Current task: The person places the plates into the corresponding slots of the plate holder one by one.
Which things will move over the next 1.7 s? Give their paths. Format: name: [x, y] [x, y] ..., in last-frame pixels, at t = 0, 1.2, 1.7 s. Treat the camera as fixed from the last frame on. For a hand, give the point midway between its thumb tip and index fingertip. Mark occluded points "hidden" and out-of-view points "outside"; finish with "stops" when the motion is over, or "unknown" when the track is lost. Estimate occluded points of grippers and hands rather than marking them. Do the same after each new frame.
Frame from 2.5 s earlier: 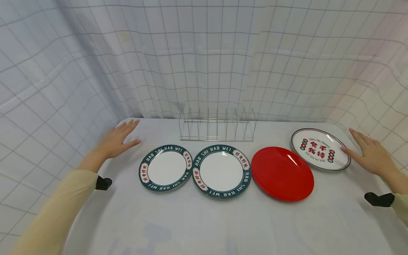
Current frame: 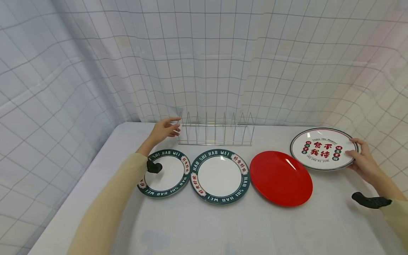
white plate with red Chinese characters: [324, 149] [308, 132] hidden
right hand: [340, 144] [328, 118] unknown

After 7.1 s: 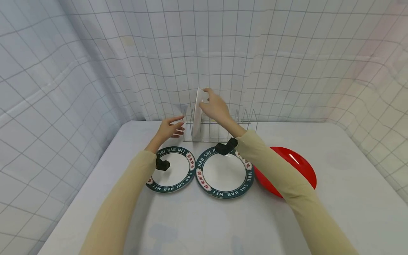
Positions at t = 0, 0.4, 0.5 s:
right hand: [196, 96] [214, 100] unknown

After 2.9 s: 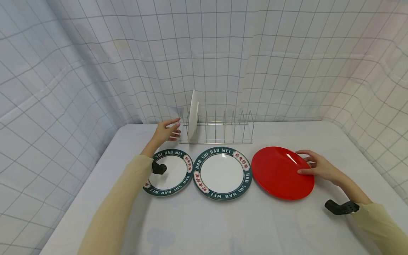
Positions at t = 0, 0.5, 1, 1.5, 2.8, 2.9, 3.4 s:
red plate: [282, 173] [284, 174] [285, 175] [286, 170] [274, 140] [271, 138] hidden
right hand: [290, 161] [290, 166] [290, 168] [296, 157] [288, 125] [284, 123] unknown

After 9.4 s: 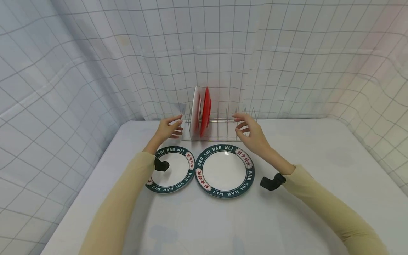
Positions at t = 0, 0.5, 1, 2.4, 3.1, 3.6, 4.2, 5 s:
white plate with green lettered rim: [224, 171] [224, 171] [224, 171] [227, 171] [228, 170] [231, 165] [239, 158] [242, 134]
right hand: [228, 122] [243, 141] [249, 157] [235, 164] [237, 159] [241, 148] [248, 142] [252, 119]

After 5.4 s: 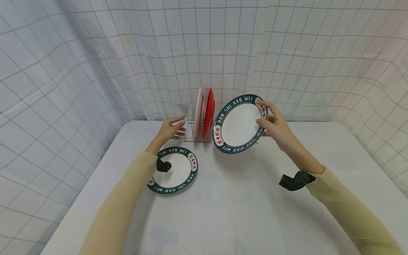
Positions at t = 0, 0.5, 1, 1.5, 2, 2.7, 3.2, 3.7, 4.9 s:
white plate with green lettered rim: [240, 124] [235, 117] [230, 115] [224, 113] [219, 113] stops
right hand: [251, 110] [243, 104] [232, 105] [222, 102] [214, 99] [210, 100] [208, 98] [209, 98] [213, 129]

